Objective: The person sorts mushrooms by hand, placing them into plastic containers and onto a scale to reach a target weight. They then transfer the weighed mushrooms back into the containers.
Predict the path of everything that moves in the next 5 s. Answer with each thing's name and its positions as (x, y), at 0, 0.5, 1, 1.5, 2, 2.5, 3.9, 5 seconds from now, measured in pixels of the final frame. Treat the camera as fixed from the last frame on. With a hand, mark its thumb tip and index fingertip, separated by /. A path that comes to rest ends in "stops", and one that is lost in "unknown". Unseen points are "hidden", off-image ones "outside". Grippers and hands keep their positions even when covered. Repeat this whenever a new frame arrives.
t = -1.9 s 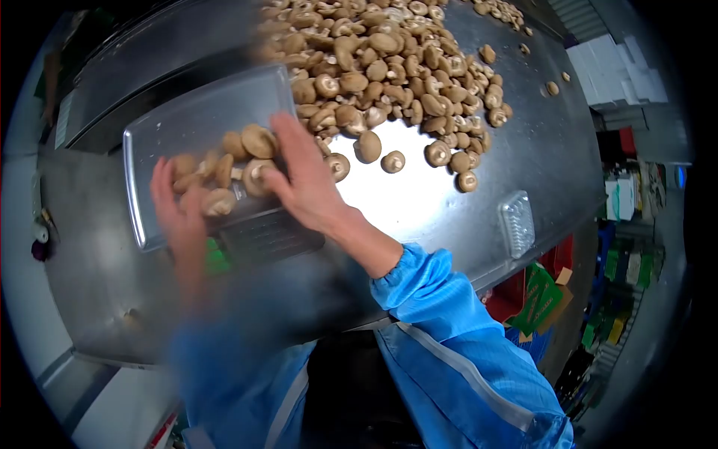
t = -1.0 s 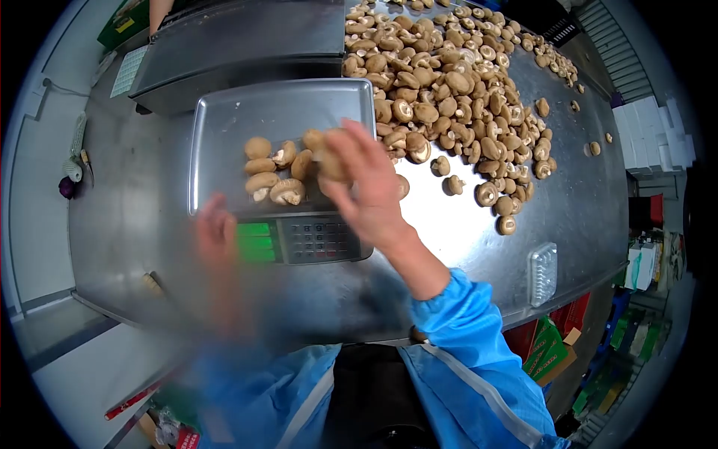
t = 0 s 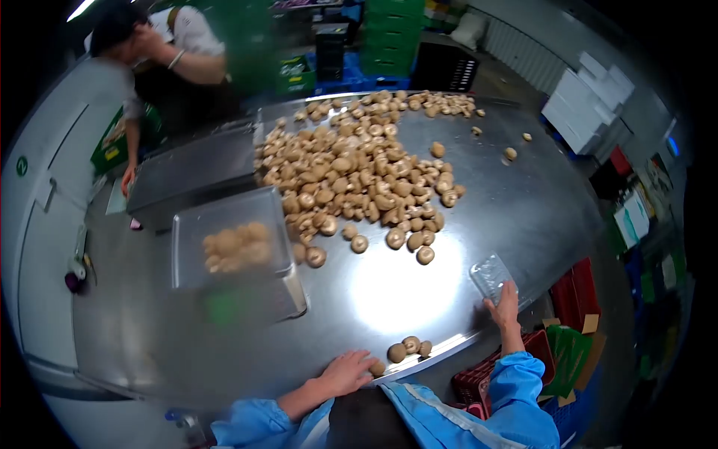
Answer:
clear plastic tray: (492, 280) (491, 277) (491, 276) (491, 279) (492, 278) (492, 276) (491, 281) (479, 293)
clear plastic tray: (492, 281) (491, 279) (491, 278) (491, 281) (493, 280) (493, 278) (491, 282) (480, 295)
small bunch of brown mushrooms: (404, 351) (407, 350) (419, 343) (428, 339) (418, 340) (407, 341) (374, 298) (374, 298)
left hand: (369, 375)/(376, 359) (388, 373)/(391, 360) (406, 337)/(409, 317) (421, 354)/(435, 336) (428, 341)/(437, 331) (411, 328)/(410, 306) (247, 382)/(235, 372) (208, 382)/(204, 379)
right hand: (488, 302)/(505, 281) (492, 307)/(510, 279) (491, 305)/(511, 275) (490, 306)/(509, 275) (492, 306)/(510, 273) (493, 305)/(510, 272) (495, 304)/(508, 274) (334, 363)/(345, 372)

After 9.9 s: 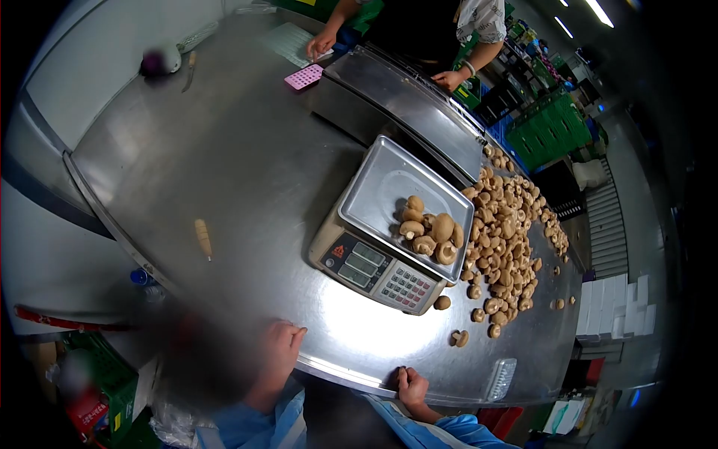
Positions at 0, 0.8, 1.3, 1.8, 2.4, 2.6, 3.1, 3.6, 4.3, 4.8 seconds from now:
left hand: (304, 331)/(296, 333) (294, 325)/(291, 323) (296, 328)/(294, 325) (296, 327)/(293, 324) (295, 327)/(294, 325) (294, 330)/(294, 324) (291, 332)/(294, 327) (298, 332)/(304, 331) (368, 354)/(366, 358) (354, 350)/(349, 339)
right hand: (402, 370)/(401, 376) (402, 370)/(400, 375) (401, 370)/(400, 376) (401, 370)/(401, 376) (402, 371)/(401, 375) (403, 370)/(402, 378) (401, 371)/(400, 375) (403, 378)/(400, 379) (451, 388)/(447, 390) (467, 389)/(465, 389)

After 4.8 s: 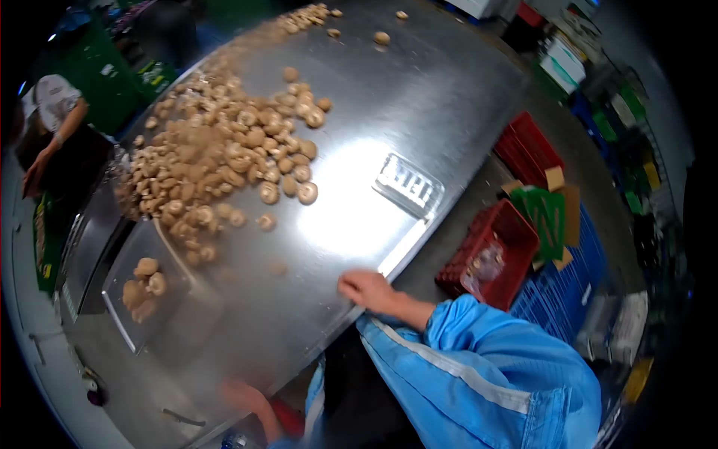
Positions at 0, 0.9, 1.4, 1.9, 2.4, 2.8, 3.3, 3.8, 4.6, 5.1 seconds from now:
clear plastic tray: (408, 185) (400, 181) (398, 183) (402, 171) (354, 180) (386, 128) (420, 38) (336, 32) (410, 3) (375, 2)
clear plastic tray: (408, 187) (400, 183) (398, 185) (400, 175) (412, 173) (412, 173) hidden hidden hidden hidden
brown mushroom: (381, 38) (381, 38) (381, 38) (381, 38) (381, 38) (381, 38) (381, 38) (341, 44) hidden hidden
brown mushroom with pale underside: (402, 16) (402, 16) (402, 16) (402, 16) (402, 16) (402, 16) (402, 16) (402, 16) (402, 16) (378, 8)
left hand: (235, 381)/(226, 379) (385, 223)/(376, 215) (392, 197)/(389, 203) (382, 197)/(382, 202) (319, 180)/(328, 177) (352, 110)/(356, 109) (376, 92)/(364, 85) stops
right hand: (344, 287)/(345, 286) (414, 202)/(413, 161) (418, 201)/(412, 158) (418, 191)/(413, 150) (393, 152)/(372, 172) (402, 118)/(392, 118) (432, 41)/(431, 43) (352, 37)/(348, 35) (417, 11)/(419, 9) (389, 1)/(388, 4)

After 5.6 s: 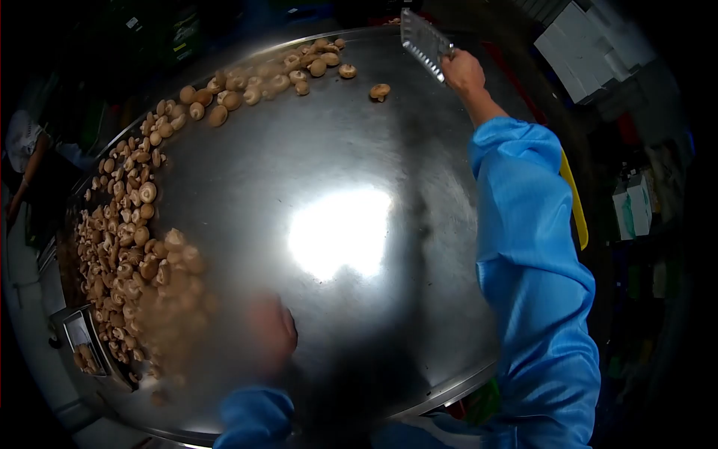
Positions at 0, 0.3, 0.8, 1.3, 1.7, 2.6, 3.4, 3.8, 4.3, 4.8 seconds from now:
clear plastic tray: (426, 45) (366, 103) (371, 47) (282, 82) (205, 154) (284, 49) (173, 193) (248, 70) (173, 127) (167, 98)
brown mushroom with pale underside: (380, 92) (343, 116) hidden hidden hidden hidden hidden hidden hidden hidden
pile of brown mushrooms: (135, 258) (135, 258) (135, 258) (148, 230) (152, 243) (151, 250) (155, 253) (148, 247) (146, 255) (142, 253)
right hand: (444, 58)/(445, 55) (383, 114)/(387, 118) (377, 55)/(382, 56) (304, 99)/(306, 96) (251, 154)/(245, 148) (296, 59)/(299, 55) (209, 173)/(193, 166) (261, 80)/(265, 73) (197, 129)/(191, 120) (187, 109)/(190, 94)

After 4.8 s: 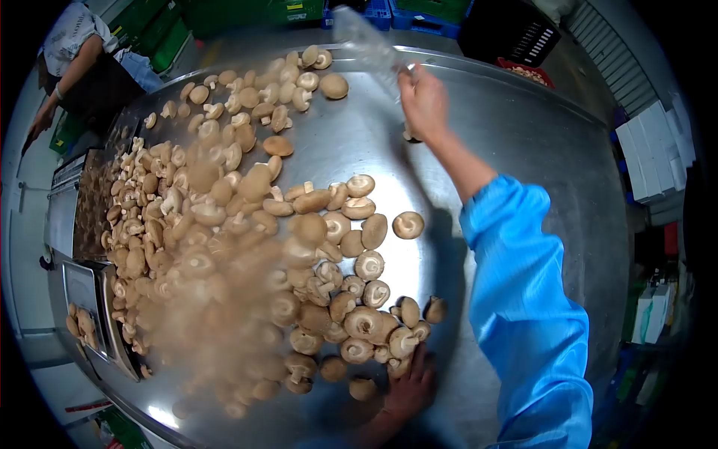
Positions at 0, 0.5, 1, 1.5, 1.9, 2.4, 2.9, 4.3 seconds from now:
clear plastic tray: (370, 47) (274, 82) (167, 229) (420, 98) (343, 209) (222, 299) (131, 350) (241, 412)
pile of brown mushrooms: (236, 247) (238, 254) (210, 264) (246, 284) (234, 300) (183, 308) (177, 322) (156, 358)
left hand: (432, 375)/(431, 358) (437, 383)/(436, 367) (433, 383)/(431, 367) (434, 377)/(431, 353) (433, 376)/(425, 347) (318, 397)/(290, 381) (201, 419)/(164, 407) (235, 431)/(227, 424)
right hand: (401, 79)/(404, 61) (302, 92)/(302, 88) (207, 249)/(201, 244) (436, 141)/(437, 107) (382, 227)/(369, 205) (259, 341)/(250, 316) (193, 384)/(174, 366) (285, 448)/(275, 428)

